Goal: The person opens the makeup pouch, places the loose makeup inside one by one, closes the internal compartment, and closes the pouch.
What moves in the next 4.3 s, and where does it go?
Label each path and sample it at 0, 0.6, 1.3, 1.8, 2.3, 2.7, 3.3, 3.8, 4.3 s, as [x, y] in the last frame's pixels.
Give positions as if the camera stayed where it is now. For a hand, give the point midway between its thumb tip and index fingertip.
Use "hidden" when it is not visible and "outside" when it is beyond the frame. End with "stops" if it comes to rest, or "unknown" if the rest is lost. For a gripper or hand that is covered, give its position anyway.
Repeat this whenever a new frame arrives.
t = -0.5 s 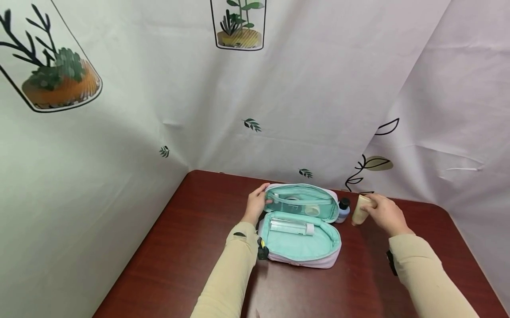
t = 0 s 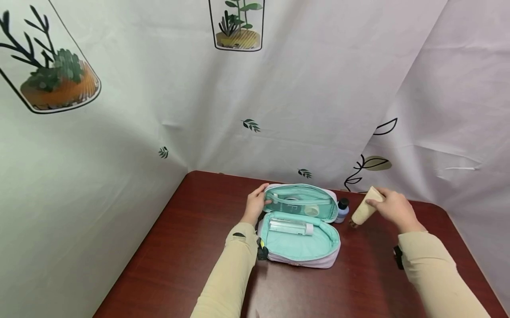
cream cosmetic tube: [366, 208] [339, 207] [291, 227] [288, 235] stops
small blue bottle with black cap: [342, 211] [342, 211] [342, 211] [342, 211] [342, 211] [342, 211] [341, 211] [343, 215] [347, 225]
right hand: [369, 196] [346, 201] [303, 222] [301, 232] [304, 239] [336, 201] [342, 203] [343, 209] [345, 218]

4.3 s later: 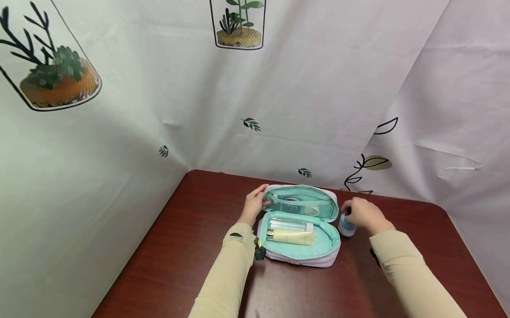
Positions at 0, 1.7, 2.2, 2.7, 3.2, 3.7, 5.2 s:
small blue bottle with black cap: [347, 224] [282, 248] [289, 249] stops
right hand: [345, 217] [292, 256] [336, 204] [336, 204] [334, 207] [334, 204] [335, 203]

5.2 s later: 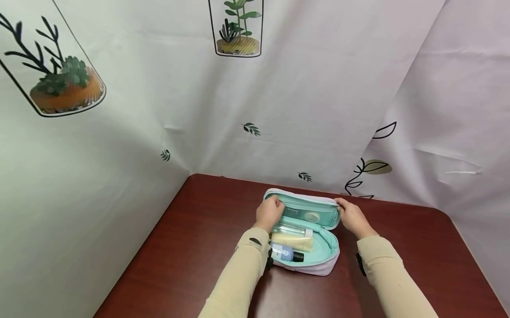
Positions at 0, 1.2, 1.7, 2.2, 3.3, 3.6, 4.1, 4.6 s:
left hand: [276, 208] [261, 205] [259, 206] [262, 210] [286, 213] [301, 231] stops
right hand: [335, 206] [336, 209] [333, 224] [333, 221] [339, 228] [343, 225] [329, 220] [333, 218]

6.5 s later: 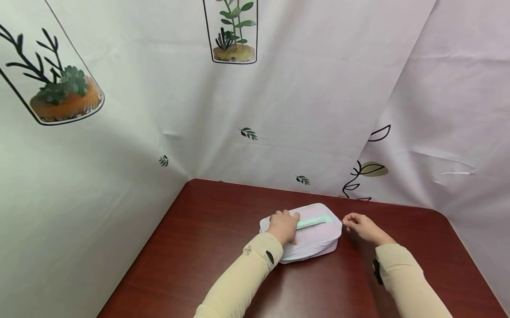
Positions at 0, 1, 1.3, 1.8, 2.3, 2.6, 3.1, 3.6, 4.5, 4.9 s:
left hand: [294, 234] [293, 232] [293, 232] [294, 228] [294, 225] [293, 223] [293, 223] [293, 233] [288, 244] [290, 239]
right hand: [343, 225] [339, 225] [338, 226] [333, 228] [330, 234] [328, 238] [324, 248] [324, 245] stops

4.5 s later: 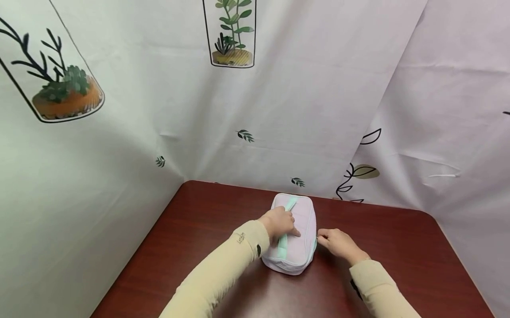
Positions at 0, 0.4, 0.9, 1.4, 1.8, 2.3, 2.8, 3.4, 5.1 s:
lilac makeup pouch with mint lining: [290, 234] [291, 232] [285, 226] [281, 225] [280, 225] [279, 225] [277, 225] [277, 226] hidden
left hand: [284, 244] [285, 239] [284, 232] [282, 227] [284, 225] [289, 222] [290, 216] [292, 217] unknown

